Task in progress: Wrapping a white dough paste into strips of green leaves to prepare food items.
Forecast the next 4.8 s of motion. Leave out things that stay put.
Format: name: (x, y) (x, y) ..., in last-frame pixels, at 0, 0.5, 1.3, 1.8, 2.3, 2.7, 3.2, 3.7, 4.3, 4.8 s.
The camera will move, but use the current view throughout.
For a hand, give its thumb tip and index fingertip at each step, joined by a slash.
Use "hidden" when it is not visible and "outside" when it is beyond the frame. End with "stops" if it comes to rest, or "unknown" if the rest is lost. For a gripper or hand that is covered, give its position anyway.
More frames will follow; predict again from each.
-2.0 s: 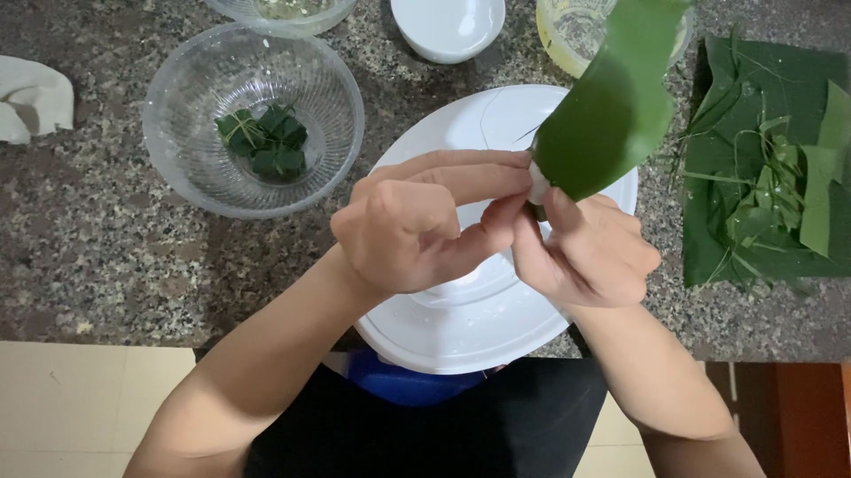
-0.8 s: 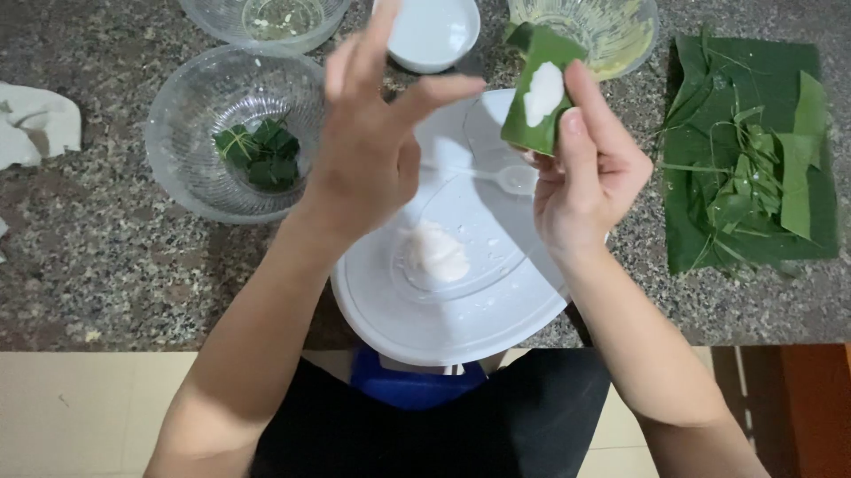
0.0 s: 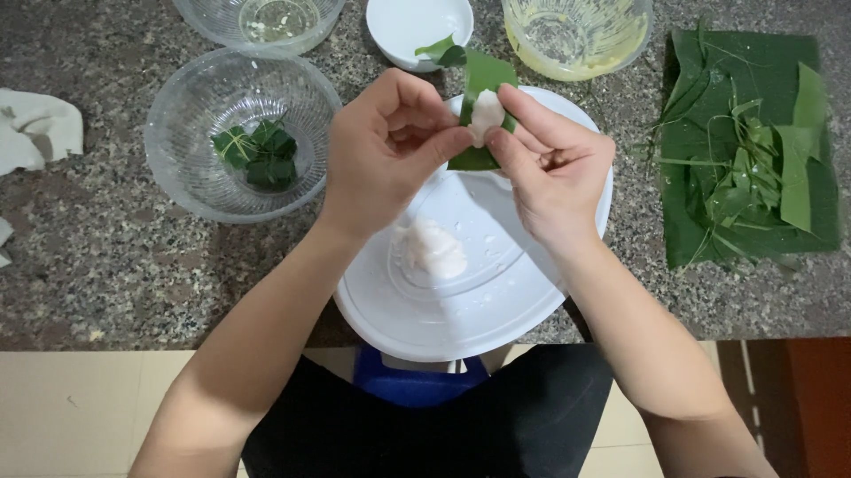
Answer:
green leaf strip with dab of dough: (481, 104) (468, 97) (472, 98) (516, 117) (548, 116) (555, 139) (556, 130) (560, 137) (448, 88) (452, 94)
left hand: (468, 143)/(442, 122) (461, 135)/(433, 117) (453, 129)/(431, 116) (470, 183)/(477, 158) (461, 226)/(464, 215) (451, 240)/(460, 236) (461, 201)/(490, 192) (497, 207)/(522, 200) (389, 96)/(436, 91) (389, 98)/(440, 84)
right hand: (494, 141)/(506, 96) (485, 151)/(500, 101) (514, 168)/(499, 94) (541, 104)/(540, 56) (609, 61)/(614, 26) (661, 42)/(650, 12) (637, 53)/(648, 11) (666, 37)/outside (657, 60)/(618, 87) (598, 73)/(584, 95)

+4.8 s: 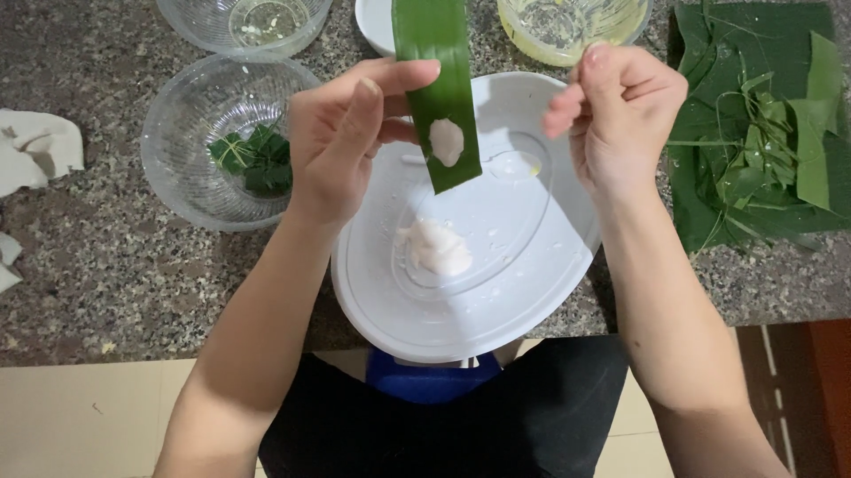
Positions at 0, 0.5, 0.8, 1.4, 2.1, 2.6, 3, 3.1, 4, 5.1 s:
green leaf strip with dab of dough: (439, 88) (456, 75) (448, 72) (443, 104) (490, 92) (474, 110) (534, 83) (598, 59) (695, 10) outside
white plastic spoon: (481, 163) (481, 163) (481, 163) (481, 163) (481, 163) (481, 163) (481, 163) (481, 163) (468, 151) (563, 18)
left hand: (373, 95)/(427, 78) (477, 152)/(466, 95) (485, 155)/(460, 92) (432, 109)/(435, 95) (457, 144)/(468, 91) (456, 150)/(462, 98) (433, 111)/(452, 84) (434, 113)/(452, 88) (432, 159)/(451, 144) (476, 3)/(496, 11)
right hand: (596, 55)/(582, 79) (498, 142)/(484, 139) (466, 161)/(473, 152) (529, 91)/(546, 35) (484, 122)/(472, 137) (505, 109)/(505, 158) (555, 73)/(541, 63) (629, 36)/(627, 3) (696, 28)/outside (650, 51)/(643, 18)

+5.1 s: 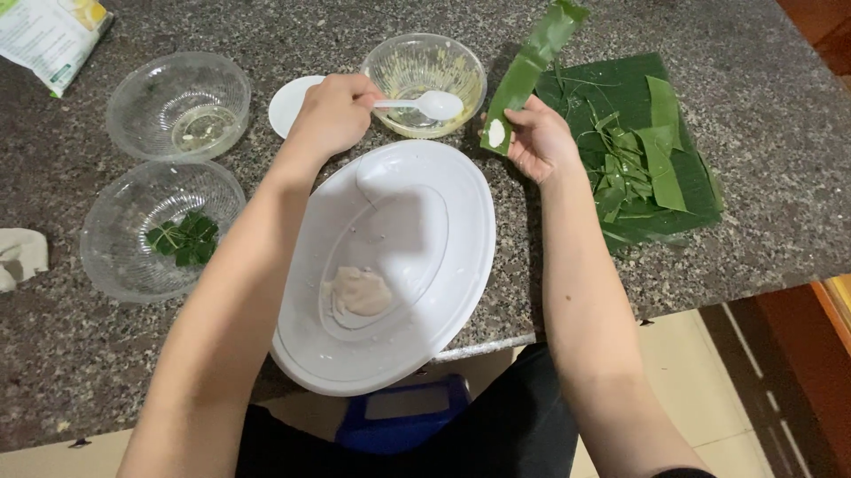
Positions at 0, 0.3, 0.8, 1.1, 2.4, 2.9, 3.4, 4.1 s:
green leaf strip with dab of dough: (524, 74) (522, 89) (488, 111) (494, 105) (442, 118) (435, 125) (440, 116) (449, 117)
white plastic spoon: (418, 104) (418, 92) (433, 113) (438, 111) (387, 156) (384, 173) (387, 181) (386, 189)
left hand: (360, 102)/(380, 104) (362, 95)/(375, 94) (382, 105)/(393, 108) (387, 106)/(396, 114) (327, 182)/(345, 172) (335, 185)/(349, 183) (337, 183)/(349, 187) (331, 201)/(344, 197)
right hand: (512, 114)/(504, 91) (518, 112)/(510, 95) (492, 109)/(504, 112) (494, 106)/(489, 109) (443, 123)/(444, 124) (438, 129)/(436, 125) (440, 129)/(439, 126) (454, 120)/(458, 119)

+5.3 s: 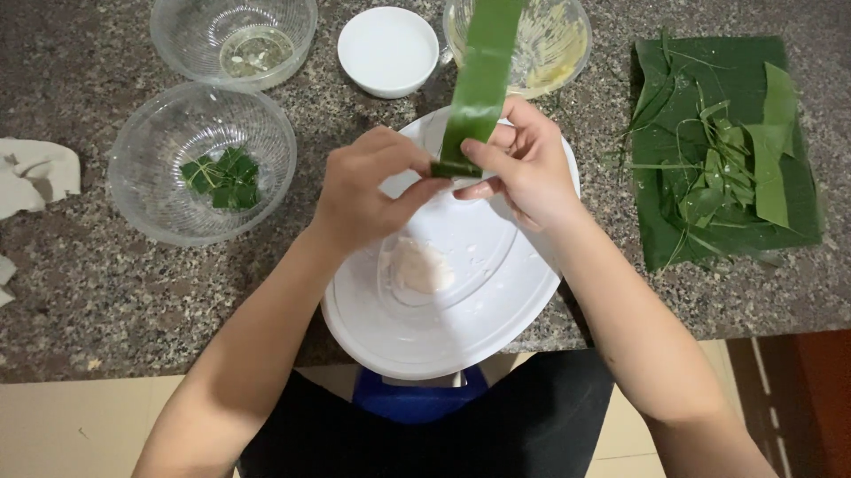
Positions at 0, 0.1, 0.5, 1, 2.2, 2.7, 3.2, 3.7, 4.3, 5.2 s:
green leaf strip with dab of dough: (479, 88) (466, 86) (454, 87) (454, 89) (466, 93) (442, 98) (398, 91) (395, 101) (453, 170) (435, 177)
left hand: (444, 178)/(434, 178) (445, 176)/(428, 177) (440, 174)/(422, 169) (439, 172)/(424, 171) (442, 169)/(434, 161) (439, 155)/(432, 146) (442, 161)/(435, 159) (443, 168)/(436, 166) (433, 156)/(428, 151) (428, 155)/(431, 172)
right hand: (466, 143)/(473, 122) (463, 147)/(466, 133) (459, 153)/(452, 138) (462, 153)/(457, 135) (454, 170)/(456, 151) (450, 151)/(448, 153) (456, 144)/(456, 151) (463, 138)/(461, 142) (446, 161)/(444, 157) (440, 153)/(437, 164)

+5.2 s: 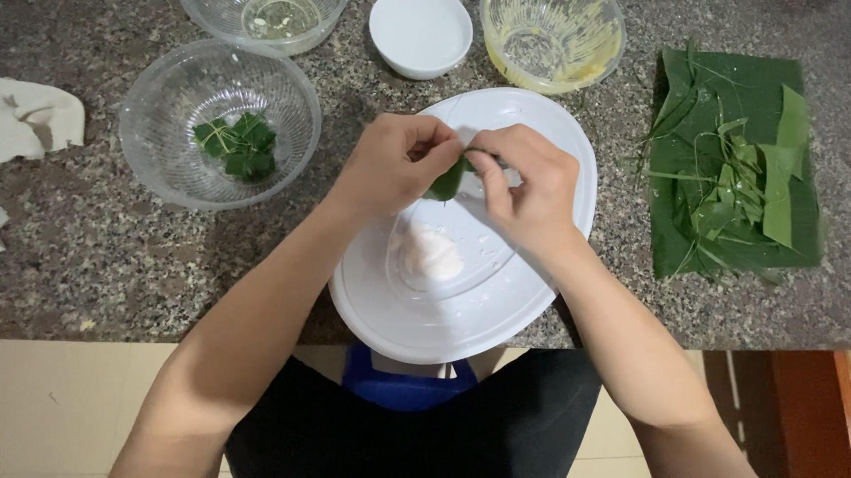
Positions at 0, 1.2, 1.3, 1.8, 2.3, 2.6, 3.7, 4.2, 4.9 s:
green leaf strip with dab of dough: (463, 166) (472, 151) (472, 151) (469, 146) (462, 151) (464, 143) (470, 143) (475, 142) (476, 149)
left hand: (458, 143)/(456, 161) (465, 159)/(458, 151) (462, 159)/(457, 151) (448, 153)/(456, 147) (455, 138)/(451, 157) (456, 153)/(450, 144) (463, 136)/(460, 158) (456, 154)/(453, 139) (457, 143)/(457, 155)

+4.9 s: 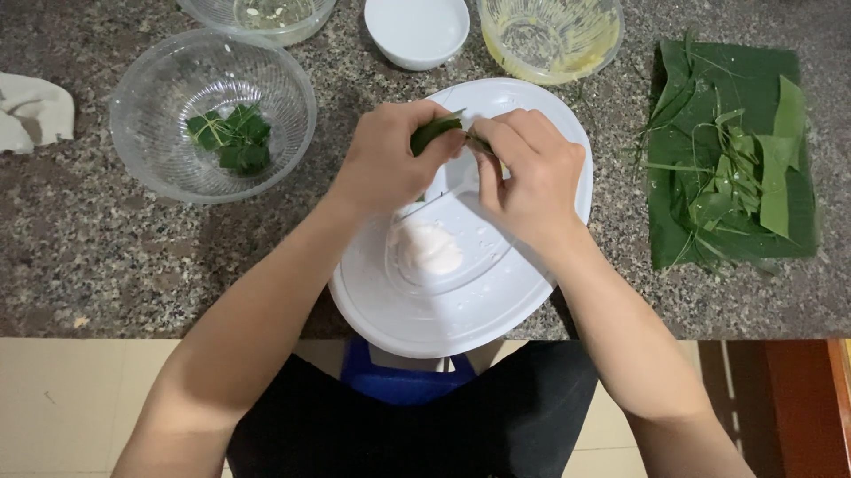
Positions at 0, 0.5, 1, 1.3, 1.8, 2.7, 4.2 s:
green leaf strip with dab of dough: (476, 141) (492, 130) (487, 141) (490, 141) (520, 118) (488, 128) (474, 138)
green leaf offcut: hidden hidden hidden (427, 128) (382, 140) hidden (367, 89)
left hand: (456, 134)/(456, 147) (467, 130)/(460, 138) (454, 131)/(455, 128) (458, 133)/(460, 133) (435, 85)/(386, 5) (394, 64)/(406, 49) (468, 160)/(458, 143)
right hand: (477, 128)/(472, 138) (486, 118)/(481, 129) (469, 126)/(470, 132) (469, 121)/(465, 131) (511, 113)/(505, 111) (495, 133)/(497, 123) (474, 154)/(486, 135)

